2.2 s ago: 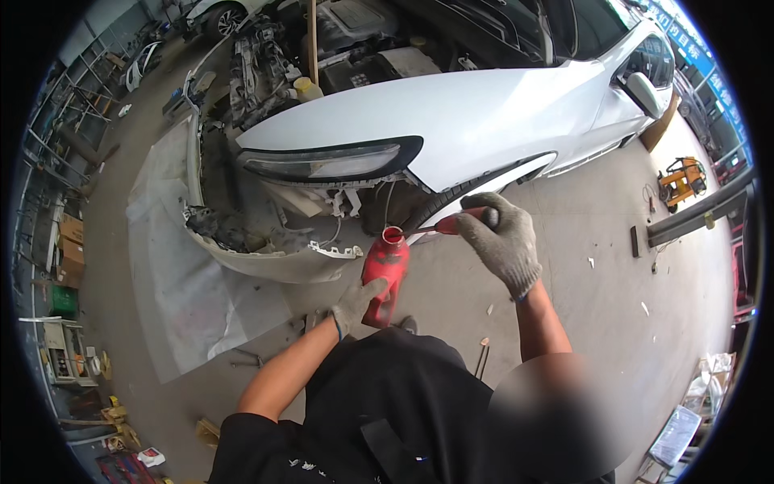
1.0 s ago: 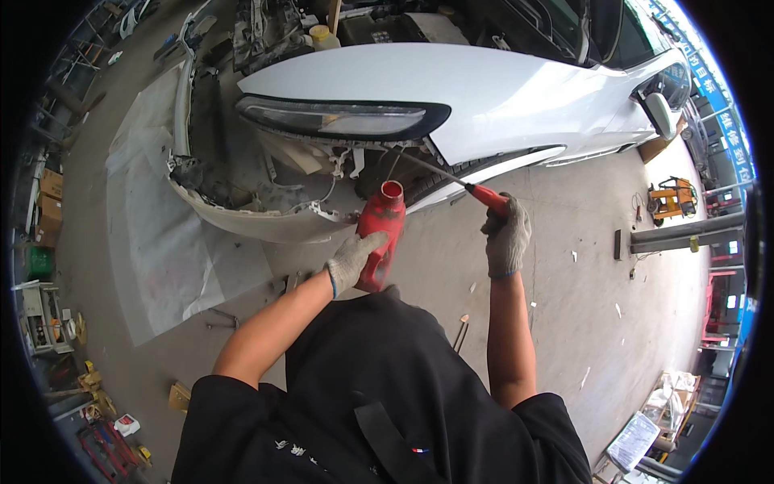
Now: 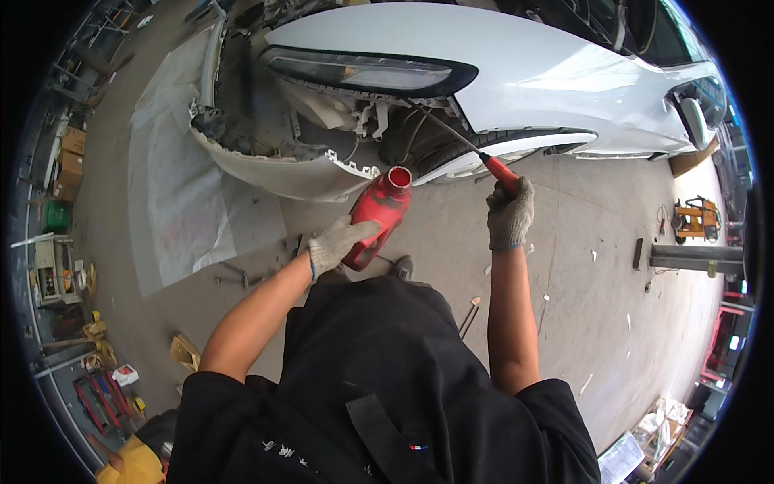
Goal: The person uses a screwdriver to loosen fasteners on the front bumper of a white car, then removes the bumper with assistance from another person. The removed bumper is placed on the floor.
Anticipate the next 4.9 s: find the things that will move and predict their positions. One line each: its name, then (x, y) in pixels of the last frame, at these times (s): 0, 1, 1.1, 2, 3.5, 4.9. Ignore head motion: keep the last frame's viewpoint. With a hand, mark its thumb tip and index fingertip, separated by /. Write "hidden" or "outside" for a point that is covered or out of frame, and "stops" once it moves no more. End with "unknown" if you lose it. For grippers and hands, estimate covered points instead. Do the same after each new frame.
red plastic bottle: (376, 217) (298, 233) (298, 232) (295, 237) (224, 223) (211, 196)
long red-handled screwdriver: (485, 159) (446, 156) (444, 157) (421, 171) (277, 190) (303, 95)
left hand: (376, 223)/(379, 229) (285, 251)/(295, 245) (285, 251)/(294, 245) (284, 254)/(292, 250) (220, 229)/(226, 235) (204, 200)/(221, 209)
right hand: (524, 178)/(511, 176) (485, 182)/(473, 177) (482, 185)/(471, 179) (432, 203)/(440, 186) (299, 196)/(308, 172) (328, 61)/(346, 53)

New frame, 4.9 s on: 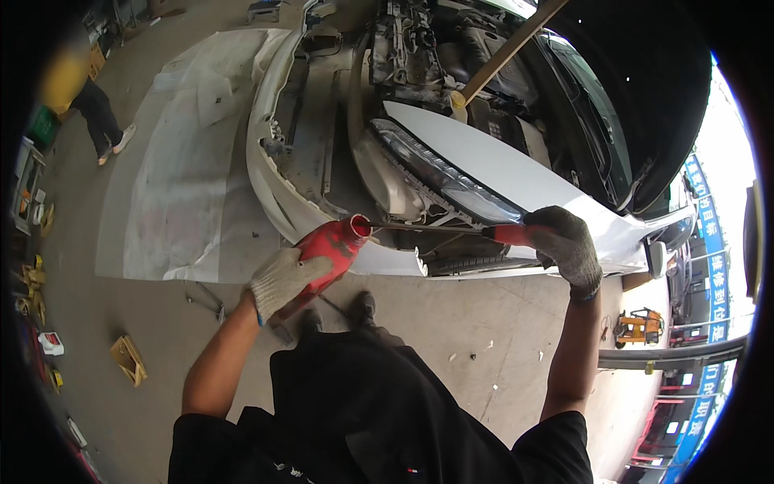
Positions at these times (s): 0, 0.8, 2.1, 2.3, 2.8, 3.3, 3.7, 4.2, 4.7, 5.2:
red plastic bottle: (322, 257) (328, 245) (258, 287) (259, 289) (258, 294) (250, 309) (246, 310) (257, 310) stops
long red-handled screwdriver: (489, 232) (502, 232) (476, 261) (473, 263) (475, 268) (457, 249) (453, 240) (451, 241) stops
left hand: (325, 262)/(319, 271) (334, 236)/(337, 245) (253, 279)/(261, 287) (253, 281)/(260, 287) (252, 294)/(261, 294) (243, 314)/(250, 309) (238, 313)/(251, 310) (249, 313)/(259, 313) stops
right hand: (534, 234)/(530, 223) (542, 238)/(537, 228) (493, 282)/(492, 277) (489, 284)/(488, 279) (490, 291)/(488, 285) (475, 271)/(473, 266) (470, 261)/(468, 257) (468, 260)/(469, 255) stops

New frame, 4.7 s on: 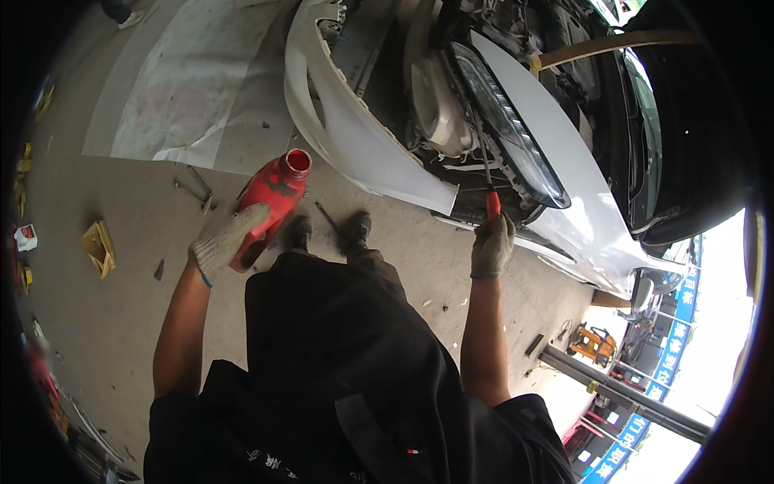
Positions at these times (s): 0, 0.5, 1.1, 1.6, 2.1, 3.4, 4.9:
red plastic bottle: (270, 204) (269, 205) (263, 209) (260, 211) (261, 210) (260, 210) (221, 352)
long red-handled screwdriver: (491, 189) (489, 189) (477, 155) (467, 154) (463, 154) (472, 198) (465, 319)
left hand: (261, 207)/(267, 212) (261, 206)/(266, 214) (257, 212)/(262, 218) (256, 214)/(258, 219) (256, 214)/(261, 222) (253, 214)/(260, 218) (207, 361)/(211, 349)
right hand: (502, 216)/(501, 211) (498, 218)/(499, 212) (487, 177)/(488, 174) (475, 175)/(474, 174) (468, 177)/(464, 178) (481, 226)/(474, 223) (465, 342)/(459, 336)

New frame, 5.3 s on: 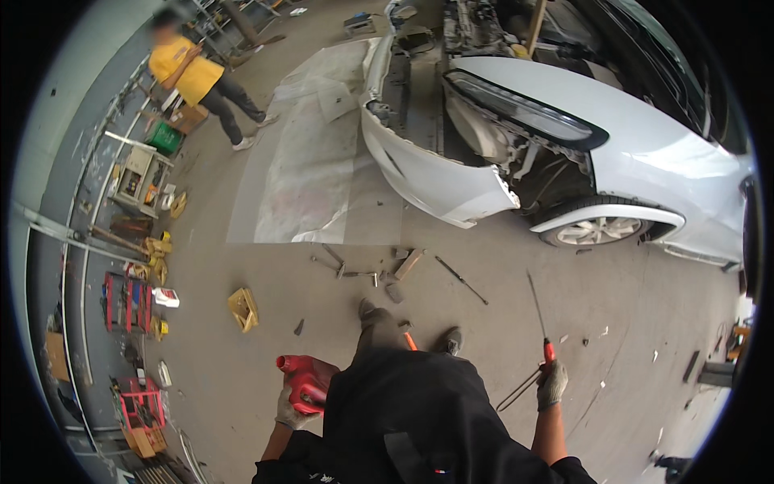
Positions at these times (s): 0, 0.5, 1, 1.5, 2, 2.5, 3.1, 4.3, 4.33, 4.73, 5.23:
red plastic bottle: (310, 382) (281, 359) (249, 273) (247, 193) (257, 118) (266, 110) (269, 73) (342, 2) (344, 2) (377, 2) outside
long red-handled screwdriver: (545, 340) (437, 300) (292, 212) (250, 137) (258, 95) (275, 97) (270, 67) outside outside outside outside
left hand: (288, 386)/(299, 376) (263, 357)/(272, 352) (247, 274)/(253, 280) (243, 196)/(246, 204) (250, 119)/(254, 128) (263, 106)/(265, 114) (268, 67)/(271, 76) outside/(342, 4) outside/(345, 3) outside/(376, 4) outside
right hand: (556, 360)/(549, 362) (456, 314)/(453, 314) (302, 204)/(312, 206) (253, 129)/(265, 128) (257, 92)/(266, 92) (350, 142)/(353, 147) (338, 9)/(341, 12) outside outside/(400, 0) (406, 7)/(403, 10) (414, 6)/(412, 11)

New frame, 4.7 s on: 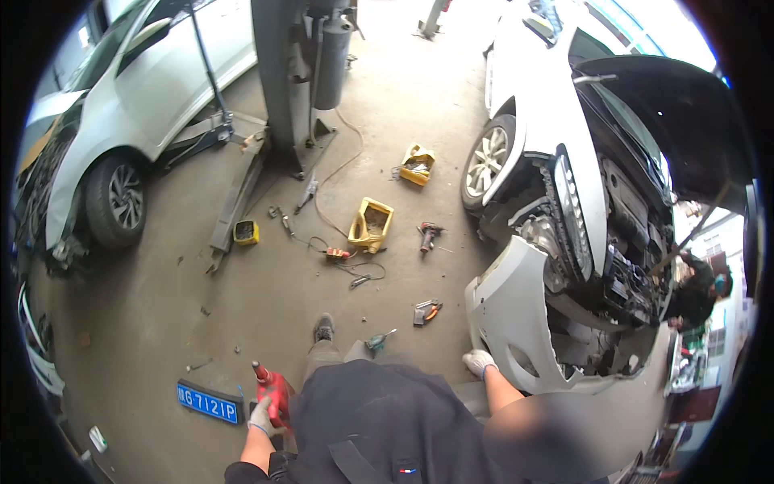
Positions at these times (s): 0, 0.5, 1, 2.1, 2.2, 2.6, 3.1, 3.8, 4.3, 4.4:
red plastic bottle: (275, 398) (256, 271) (324, 237) (384, 151) (388, 145) (433, 144) (487, 169) (486, 172) (492, 181) (493, 183)
long red-handled screwdriver: (258, 369) (255, 240) (328, 196) (391, 146) (396, 143) (455, 152) (513, 179) (538, 186) (539, 200) (539, 201)
left hand: (265, 397)/(274, 399) (247, 270)/(247, 276) (317, 219)/(313, 230) (415, 155)/(407, 165) (413, 152)/(404, 162) (428, 144)/(425, 149) (481, 165)/(473, 167) (484, 174)/(473, 177) (492, 180)/(482, 182) (493, 180)/(484, 184)
right hand: (463, 356)/(464, 362) (453, 336)/(453, 343) (474, 306)/(471, 314) (484, 216)/(481, 224) (485, 205)/(484, 213) (469, 161)/(479, 164) (510, 173)/(514, 183) (553, 194)/(554, 202) (552, 209)/(549, 213) (551, 212)/(548, 215)

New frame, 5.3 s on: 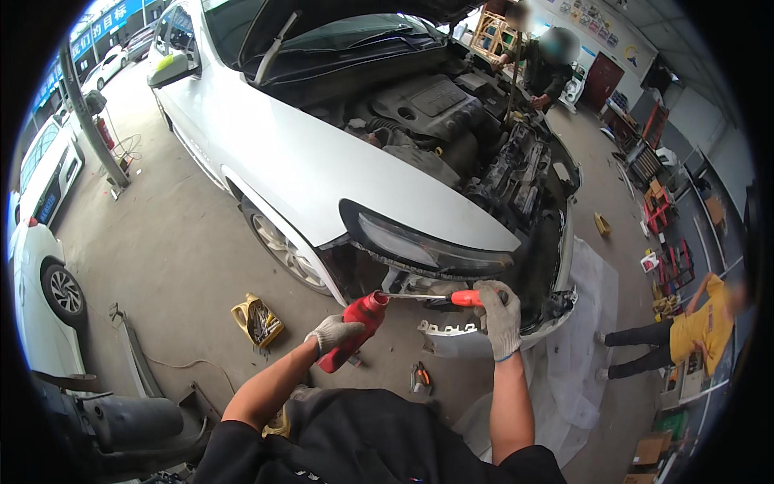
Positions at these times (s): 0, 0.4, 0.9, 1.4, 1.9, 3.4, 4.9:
long red-handled screwdriver: (450, 298) (464, 297) (466, 300) (417, 300) (429, 299) (467, 311) (458, 317)
left hand: (363, 328)/(358, 328) (365, 319)/(358, 323) (369, 316)/(360, 321) (372, 335)/(363, 332) (368, 328)/(358, 330) (370, 310)/(364, 316) (372, 300)/(369, 308)
right hand: (482, 287)/(479, 288) (501, 288)/(493, 289) (506, 296)/(500, 294) (431, 294)/(433, 289) (457, 292)/(456, 284) (505, 315)/(499, 311) (491, 331)/(491, 319)

